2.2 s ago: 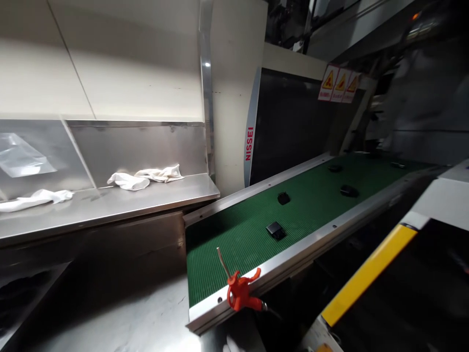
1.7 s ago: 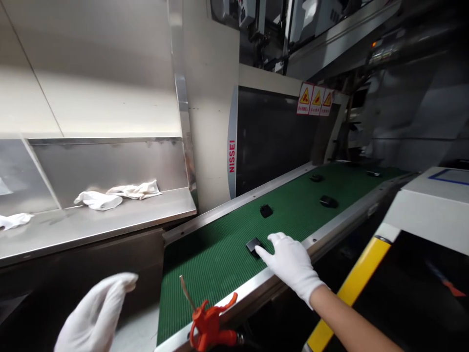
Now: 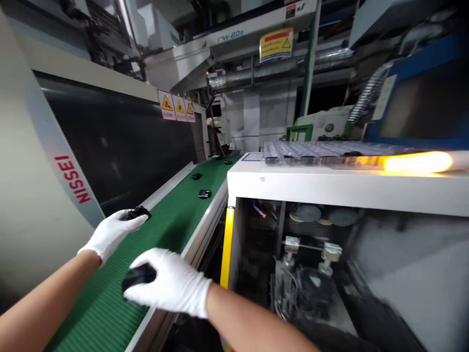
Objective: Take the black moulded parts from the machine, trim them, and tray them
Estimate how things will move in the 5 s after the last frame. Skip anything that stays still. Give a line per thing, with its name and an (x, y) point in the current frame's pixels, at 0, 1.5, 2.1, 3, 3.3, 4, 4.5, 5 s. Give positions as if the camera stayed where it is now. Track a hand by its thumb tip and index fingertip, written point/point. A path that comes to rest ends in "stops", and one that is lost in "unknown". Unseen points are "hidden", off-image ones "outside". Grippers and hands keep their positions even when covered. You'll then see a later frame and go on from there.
black moulded plastic part: (138, 278) (324, 240) (325, 242) (326, 240) (323, 240) (329, 236) stops
right hand: (127, 297)/(133, 283) (343, 247)/(327, 241) (346, 248)/(326, 240) (346, 248)/(328, 239) (340, 246)/(323, 237) (331, 237)/(323, 223) (345, 231)/(327, 229) (330, 235)/(331, 230)

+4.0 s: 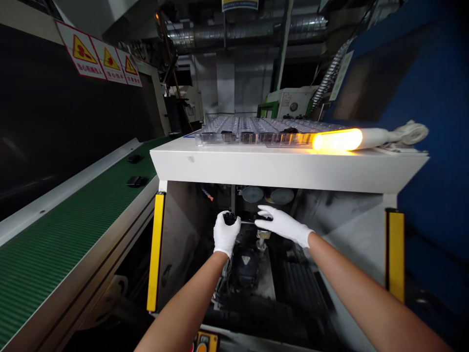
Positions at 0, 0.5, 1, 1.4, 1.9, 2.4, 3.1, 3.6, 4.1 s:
black moulded plastic part: (262, 220) (265, 222) (265, 222) (265, 220) (273, 229) (266, 224) (266, 224) (266, 224) hidden
left hand: (238, 218)/(231, 214) (238, 217)/(230, 214) (238, 218)/(231, 214) (238, 217)/(231, 214) (232, 225)/(226, 213) (225, 218)/(228, 217) (224, 220)/(228, 216) (223, 220)/(226, 217) (255, 221)/(255, 225)
right hand: (259, 222)/(258, 208) (272, 215)/(262, 213) (259, 220)/(265, 214) (257, 220)/(262, 216) (264, 224)/(273, 214) (237, 219)/(234, 217) (237, 219)/(234, 217) (236, 219)/(234, 218) (280, 222)/(277, 219)

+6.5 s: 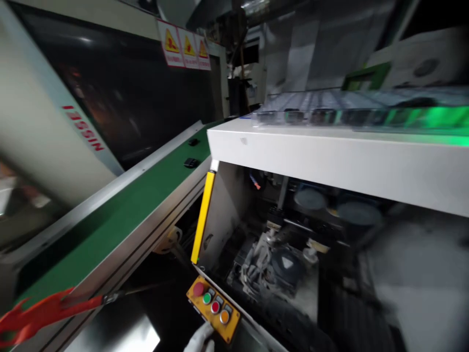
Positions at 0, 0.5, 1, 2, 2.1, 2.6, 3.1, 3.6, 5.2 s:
left hand: (210, 342)/(214, 330) outside outside outside outside outside outside outside outside

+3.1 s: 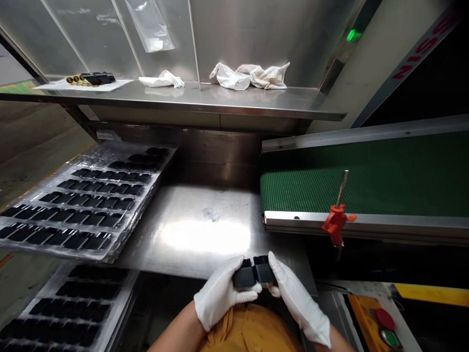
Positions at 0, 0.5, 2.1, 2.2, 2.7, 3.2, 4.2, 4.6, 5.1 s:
black moulded plastic part: (244, 276) (243, 283) (248, 285) (247, 284) (251, 283) (248, 277) (248, 285) (256, 299) (246, 285)
black moulded plastic part: (261, 266) (253, 272) (271, 275) (271, 279) (274, 280) (272, 278) (270, 282) (281, 296) (269, 274)
left hand: (245, 258)/(254, 266) (248, 258)/(255, 267) (254, 269)/(257, 278) (255, 270)/(257, 284) (270, 301)/(266, 282) (263, 287)/(260, 276) (254, 295)/(252, 255) (257, 307)/(263, 267) (243, 264)/(244, 270)

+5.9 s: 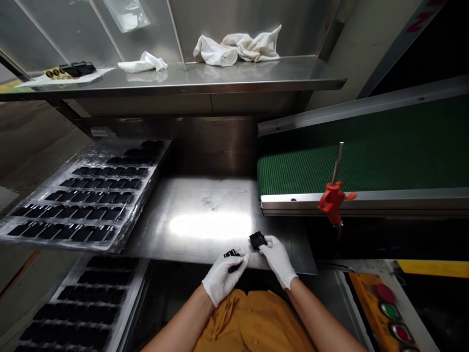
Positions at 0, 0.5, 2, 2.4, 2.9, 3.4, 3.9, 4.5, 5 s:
black moulded plastic part: (233, 259) (235, 249) (232, 286) (232, 285) (235, 290) (236, 291) (230, 286) (225, 289) (227, 289)
red air blow gun: (331, 202) (331, 202) (278, 297) (275, 294) (277, 298) (275, 291) (271, 293) (268, 297) (263, 301)
left hand: (244, 260)/(239, 251) (245, 255)/(240, 240) (234, 302)/(237, 283) (234, 300)/(236, 283) (231, 303)/(240, 285) (243, 303)/(245, 276) (232, 297)/(237, 284) (233, 286)/(230, 278) (235, 275)/(231, 285)
right hand: (259, 244)/(260, 241) (268, 244)/(270, 243) (292, 306)/(289, 304) (289, 305)/(286, 300) (294, 311)/(289, 304) (287, 302)/(286, 296) (288, 307)/(283, 300) (284, 311)/(281, 304) (275, 309)/(274, 304)

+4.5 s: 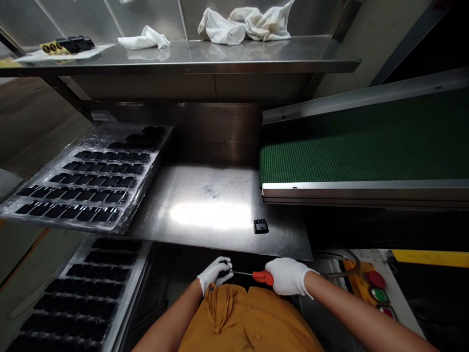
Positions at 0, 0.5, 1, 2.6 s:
left hand: (231, 267)/(228, 260) (233, 258)/(229, 267) (226, 260)/(224, 256) (228, 260)/(224, 259)
right hand: (279, 290)/(275, 284) (270, 288)/(269, 284) (277, 286)/(274, 281) (262, 292)/(266, 284)

